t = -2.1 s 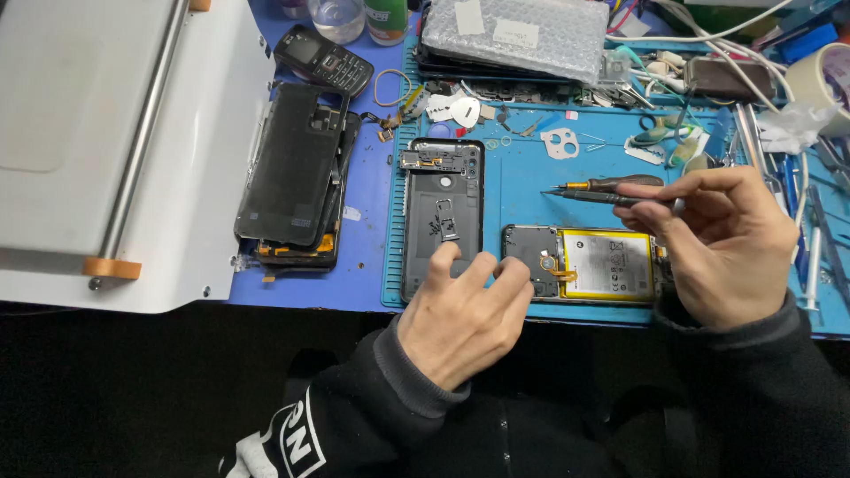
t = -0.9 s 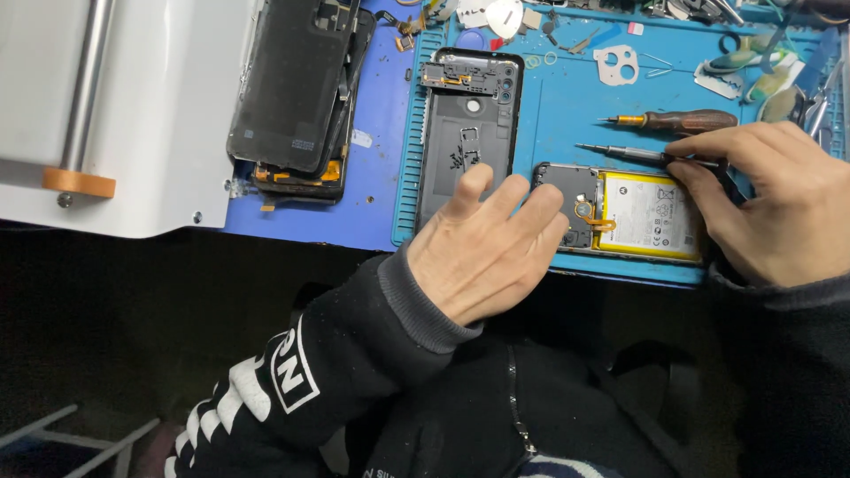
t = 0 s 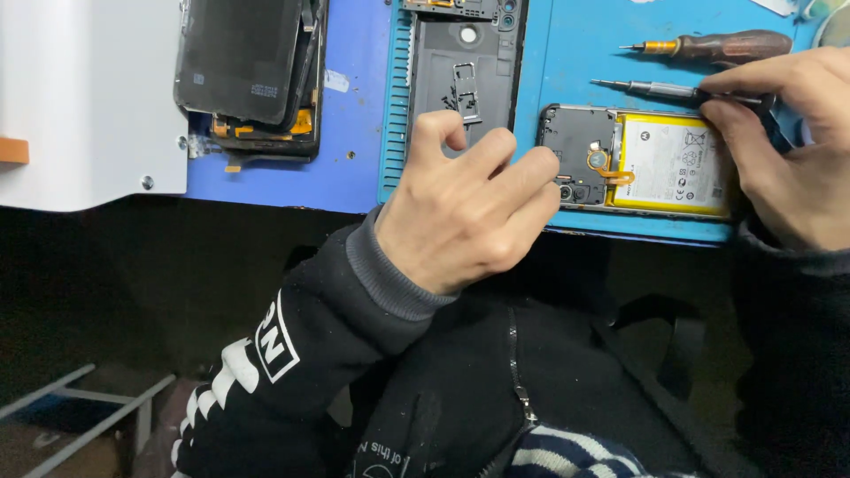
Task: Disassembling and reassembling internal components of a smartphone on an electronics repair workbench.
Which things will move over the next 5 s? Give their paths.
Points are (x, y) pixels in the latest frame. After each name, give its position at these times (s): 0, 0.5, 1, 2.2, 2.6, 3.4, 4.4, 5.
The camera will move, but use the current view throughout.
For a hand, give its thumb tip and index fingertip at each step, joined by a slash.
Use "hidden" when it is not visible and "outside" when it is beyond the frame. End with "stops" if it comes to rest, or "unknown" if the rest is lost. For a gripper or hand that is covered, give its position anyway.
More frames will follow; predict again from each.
slim grey metal precision screwdriver: (683, 93) (672, 92) (668, 96) (674, 107) (674, 107) (694, 126) (604, 152) (610, 147)
left hand: (518, 193)/(520, 199) (548, 182)/(539, 176) (467, 100)/(469, 104) (431, 104)/(442, 70) (447, 178)/(463, 154) (471, 186)/(499, 164) (586, 165)/(602, 116) (577, 173)/(578, 136)
right hand: (728, 117)/(734, 108) (711, 108)/(722, 102) (711, 114)/(719, 108) (744, 59)/(738, 15) (746, 105)/(746, 82) (807, 112)/(770, 127) (622, 140)/(665, 117) (629, 142)/(647, 88)

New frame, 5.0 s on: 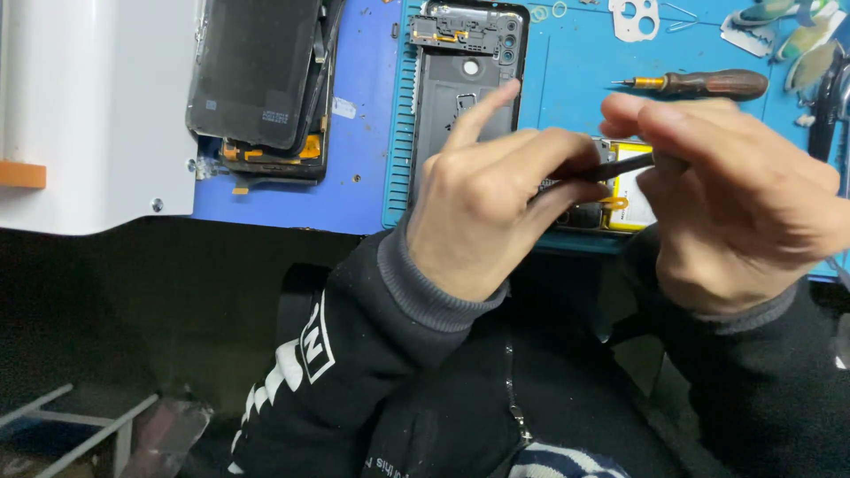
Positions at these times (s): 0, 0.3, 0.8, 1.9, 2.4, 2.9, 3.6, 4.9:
slim grey metal precision screwdriver: (618, 167) (621, 159) (612, 164) (601, 147) (715, 106) (671, 81) (626, 93) (652, 100)
left hand: (584, 191)/(586, 156) (584, 185)/(593, 138) (520, 186)/(533, 172) (540, 172)/(527, 182) (551, 177)/(533, 194) (552, 164)/(533, 180) (411, 101)/(417, 96) (484, 182)/(501, 159)
right hand: (635, 162)/(655, 113) (682, 161)/(675, 130) (631, 161)/(650, 109) (639, 149)/(660, 65) (774, 89)/outside (713, 80)/(743, 54) (733, 97)/(754, 74) (695, 125)/(694, 92)

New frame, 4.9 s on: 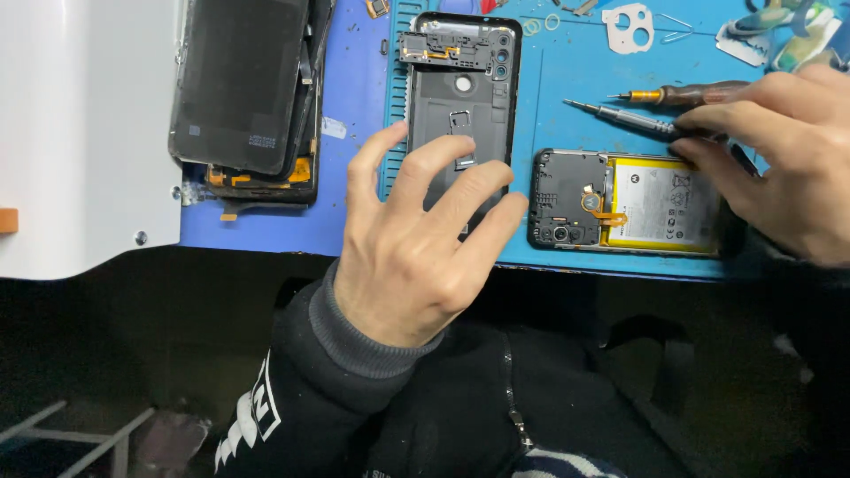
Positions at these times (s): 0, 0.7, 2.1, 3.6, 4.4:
slim grey metal precision screwdriver: (648, 125) (726, 133) (568, 156) (583, 146) (580, 168)
left hand: (489, 219)/(506, 196) (510, 202)/(523, 174) (555, 187)/(580, 145) (520, 172)/(533, 150) (526, 182)/(534, 160)
right hand: (691, 150)/(690, 120) (769, 134)/(752, 127) (602, 153)/(632, 116) (615, 146)/(623, 84) (597, 169)/(623, 114)

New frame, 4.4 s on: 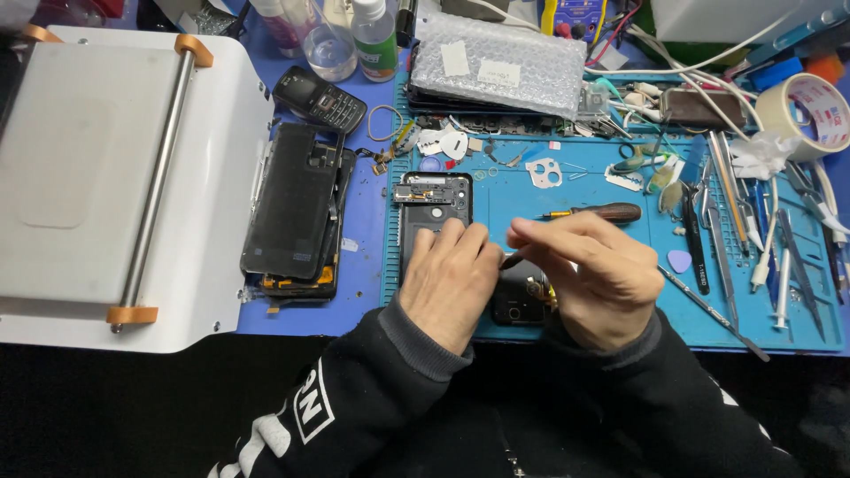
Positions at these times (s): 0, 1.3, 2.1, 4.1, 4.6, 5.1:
slim grey metal precision screwdriver: (517, 256) (578, 241) (568, 251) (600, 265) (595, 226) (545, 248)
brown-handled screwdriver with gold collar: (591, 212) (591, 212) (576, 219) (555, 223) stops
left hand: (487, 272)/(491, 256) (477, 278)/(475, 281) (432, 263)/(431, 249) (407, 259)/(404, 242) (444, 270)/(437, 249) (441, 285)/(454, 269)
right hand: (524, 255)/(521, 219) (604, 232)/(613, 222) (627, 235)/(605, 217) (689, 270)/(676, 250) (667, 235)/(652, 224) (568, 247)/(579, 220)

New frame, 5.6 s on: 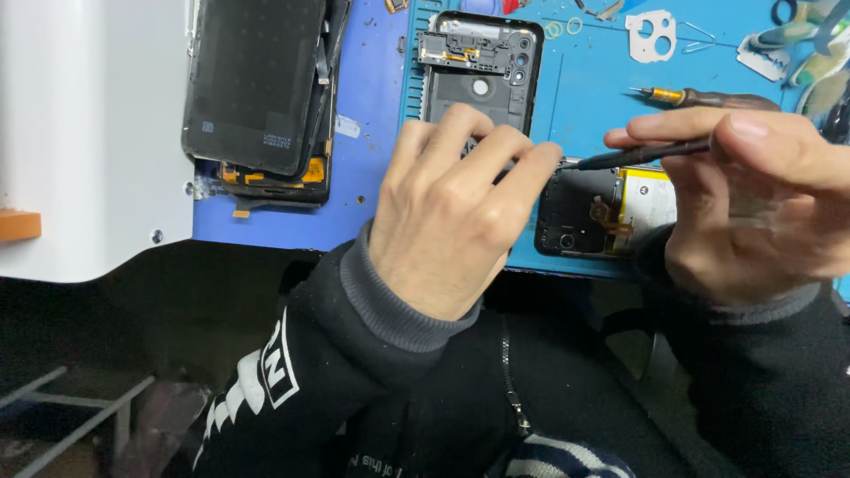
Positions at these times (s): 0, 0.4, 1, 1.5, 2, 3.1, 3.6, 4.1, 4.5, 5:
slim grey metal precision screwdriver: (644, 154) (622, 142) (613, 131) (599, 146) (631, 118) (603, 136) (634, 128) (622, 130) (633, 137) (635, 148)
left hand: (516, 186)/(541, 152) (578, 161)/(617, 128) (596, 158)/(568, 117) (528, 162)/(525, 159) (541, 150)/(550, 135) (540, 152)/(546, 143) (538, 147)/(544, 132) (540, 149)/(547, 136) (523, 160)/(528, 154) (487, 176)/(509, 158)
right hand: (687, 149)/(742, 114) (635, 138)/(701, 133) (628, 121)/(639, 80) (618, 142)/(650, 88) (655, 125)/(669, 36) (631, 140)/(669, 69) (632, 143)/(690, 51) (644, 118)/(673, 31) (679, 104)/(704, 66) (685, 154)/(714, 122)

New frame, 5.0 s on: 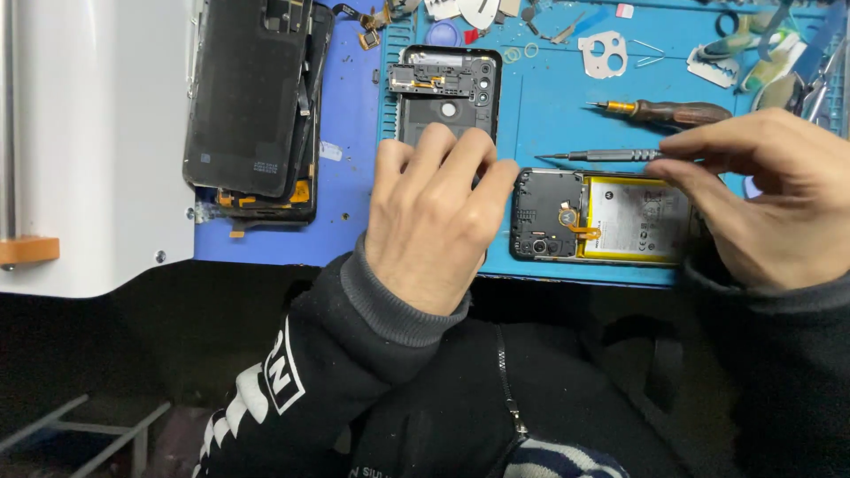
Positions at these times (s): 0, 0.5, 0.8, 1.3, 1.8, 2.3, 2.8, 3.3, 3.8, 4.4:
slim grey metal precision screwdriver: (619, 155) (613, 165) (613, 165) (613, 165) (613, 165) (613, 165) (652, 172) (635, 149) (641, 154) (608, 152)
brown-handled screwdriver with gold collar: (660, 113) (669, 119) (688, 130) (604, 182) (603, 190) (633, 135) (631, 145) stops
left hand: (482, 186)/(501, 168) (466, 176)/(489, 156) (429, 182)/(486, 128) (448, 178)/(476, 156) (521, 196)/(522, 180) (450, 180)/(455, 153) (450, 158)/(447, 135) (535, 204)/(540, 178) (507, 198)/(522, 171) (602, 160)/(592, 133)
right hand: (666, 159)/(688, 128) (711, 136)/(715, 99) (715, 147)/(697, 105) (636, 208)/(616, 165) (634, 207)/(622, 174) (668, 164)/(650, 129) (698, 181)/(694, 151) (682, 145)/(705, 108) (675, 146)/(727, 119) (627, 128)/(663, 122)

